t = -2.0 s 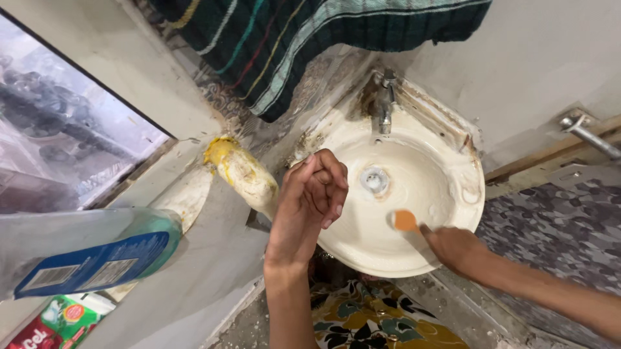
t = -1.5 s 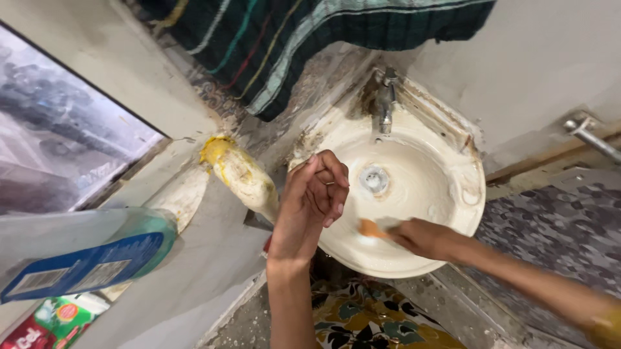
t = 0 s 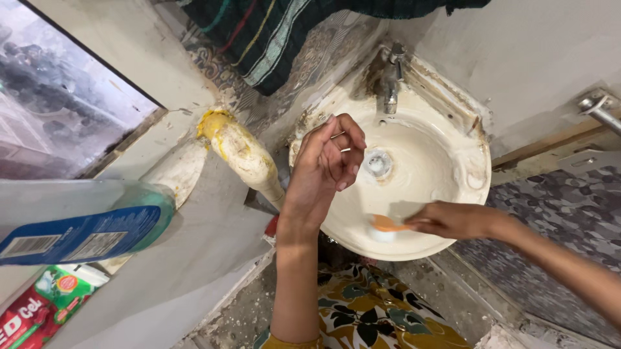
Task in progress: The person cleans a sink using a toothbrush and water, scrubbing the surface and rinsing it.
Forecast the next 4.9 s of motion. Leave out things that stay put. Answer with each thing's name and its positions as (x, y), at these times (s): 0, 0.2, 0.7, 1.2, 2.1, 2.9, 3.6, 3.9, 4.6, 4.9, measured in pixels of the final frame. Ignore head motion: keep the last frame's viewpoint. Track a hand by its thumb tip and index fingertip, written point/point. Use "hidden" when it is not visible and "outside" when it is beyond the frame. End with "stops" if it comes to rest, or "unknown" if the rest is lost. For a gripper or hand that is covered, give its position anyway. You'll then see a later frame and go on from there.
orange scrub brush: (391, 225) (386, 221) (373, 213) (361, 204) (360, 191) (372, 177) (401, 221) (376, 199) (385, 208) (392, 224)
left hand: (329, 114)/(355, 144) (329, 115)/(357, 148) (327, 114)/(354, 148) (323, 113)/(351, 147) (323, 117)/(349, 147) (320, 118)/(348, 151) (306, 119)/(336, 149) (311, 122)/(340, 151) (316, 126)/(342, 153) (315, 126)/(341, 156)
right hand: (410, 230)/(406, 230) (349, 199)/(347, 198) (349, 205)/(346, 199) (373, 214)/(379, 218) (373, 199)/(379, 203) (389, 191)/(386, 183) (425, 233)/(429, 234) (400, 210)/(404, 214) (396, 212)/(389, 209) (403, 228)/(411, 230)

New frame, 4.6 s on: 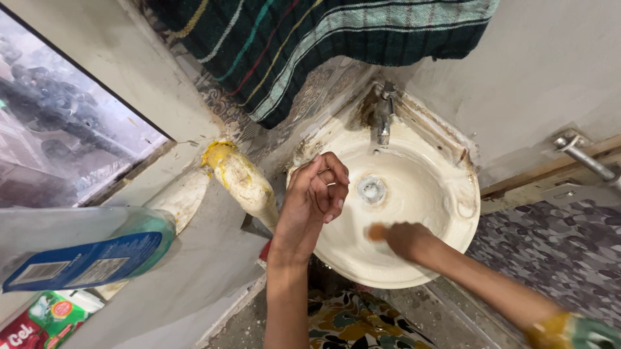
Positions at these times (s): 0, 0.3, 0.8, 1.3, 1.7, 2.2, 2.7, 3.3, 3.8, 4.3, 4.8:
orange scrub brush: (380, 233) (388, 249) (383, 247) (384, 249) (386, 244) (387, 207) (376, 208) (379, 220) (365, 237) (354, 226) (362, 230)
left hand: (315, 156)/(339, 181) (315, 156)/(339, 184) (311, 156)/(335, 183) (309, 155)/(334, 183) (306, 150)/(329, 177) (352, 196)/(365, 210) (376, 231)/(380, 235) (378, 241)/(373, 250) (368, 256)/(363, 258) (356, 247)/(352, 252) (361, 254)/(356, 254)
right hand: (391, 236)/(385, 234) (399, 253)/(407, 255) (395, 252)/(397, 251) (396, 255)/(398, 251) (401, 248)/(405, 253) (409, 227)/(408, 204) (391, 263)/(386, 229) (430, 125)/(437, 121) (416, 116)/(418, 113) (413, 143)/(411, 133) (399, 147)/(400, 125)

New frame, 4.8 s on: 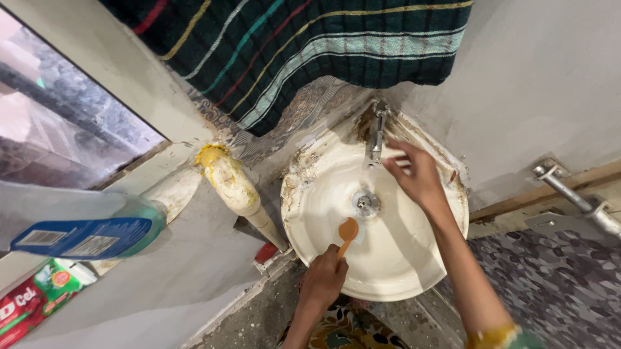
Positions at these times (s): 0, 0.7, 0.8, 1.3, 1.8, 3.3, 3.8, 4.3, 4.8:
orange scrub brush: (346, 237) (369, 195) (370, 196) (365, 200) (367, 196) (366, 205) stops
left hand: (342, 259)/(339, 259) (356, 210)/(358, 210) (359, 216)/(361, 212) (372, 207)/(371, 220) (373, 238)/(372, 243) (345, 231)/(345, 231) (338, 229)/(340, 230) (327, 230)/(332, 229) (318, 232)/(324, 227)
right hand: (384, 159)/(387, 139) (435, 240)/(434, 213) (427, 239)/(424, 215) (402, 231)/(406, 216) (397, 210)/(383, 192) (382, 226)/(382, 213) (387, 219)/(383, 204) (410, 216)/(388, 199) (371, 218)/(373, 218)

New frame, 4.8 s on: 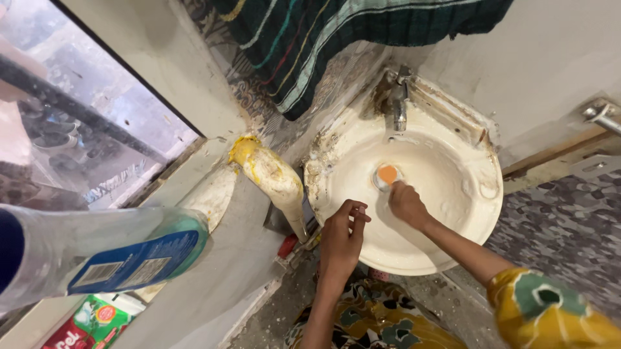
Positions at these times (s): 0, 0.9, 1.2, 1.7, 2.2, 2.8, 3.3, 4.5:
orange scrub brush: (389, 177) (392, 178) (402, 164) (388, 171) (403, 178) (385, 176) stops
right hand: (395, 193)/(396, 193) (399, 184)/(400, 182) (412, 181)/(410, 178) (418, 192)/(402, 174) (428, 192)/(409, 178) (416, 186)/(398, 176) (383, 189)/(386, 188) (411, 195)/(403, 179)

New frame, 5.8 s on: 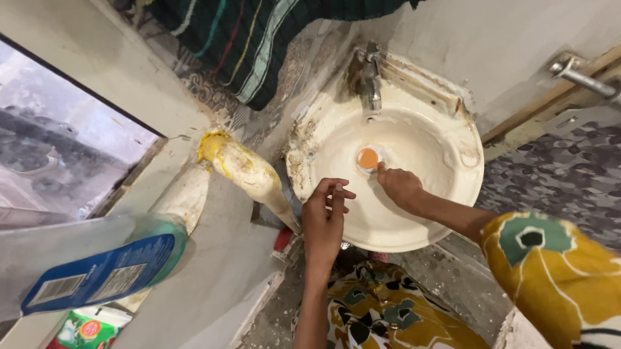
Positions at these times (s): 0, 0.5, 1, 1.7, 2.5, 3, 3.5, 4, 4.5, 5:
orange scrub brush: (370, 160) (370, 175) (371, 157) (393, 206) (363, 183) (431, 187) (471, 142) (494, 140) (465, 165) (476, 178)
left hand: (340, 188)/(349, 188) (352, 190)/(360, 192) (331, 190)/(341, 189) (351, 202)/(360, 204) (371, 206)/(359, 192) (427, 220)/(408, 203) (487, 190)/(478, 176) (467, 192)/(481, 160) (459, 213)/(459, 179) (466, 220)/(471, 189)
right hand: (391, 181)/(384, 164) (394, 191)/(389, 178) (396, 177)/(385, 160) (409, 217)/(415, 220) (403, 258)/(404, 215) (471, 256)/(476, 220) (548, 208)/(534, 169) (533, 229)/(523, 190) (533, 197)/(515, 190) (563, 165)/(535, 170)

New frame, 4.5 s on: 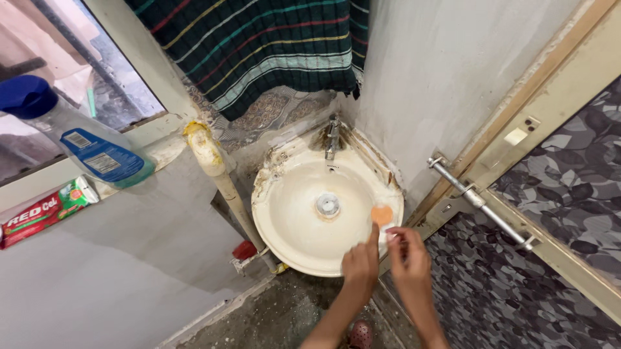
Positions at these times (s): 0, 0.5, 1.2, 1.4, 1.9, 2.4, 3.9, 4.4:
orange scrub brush: (380, 218) (386, 231) (398, 204) (396, 206) (390, 211) (382, 218) (363, 253) (370, 240)
left hand: (368, 257)/(372, 226) (372, 265)/(377, 236) (388, 240)/(388, 238) (385, 246)/(380, 244) (397, 241)/(397, 243) (365, 248)/(375, 226) (339, 272)/(355, 251) (345, 260)/(361, 239)
right hand: (388, 236)/(384, 232) (421, 222)/(406, 224) (420, 213)/(390, 199) (429, 202)/(400, 188) (427, 195)/(397, 181) (454, 200)/(431, 190) (430, 211)/(417, 207) (423, 213)/(410, 209)

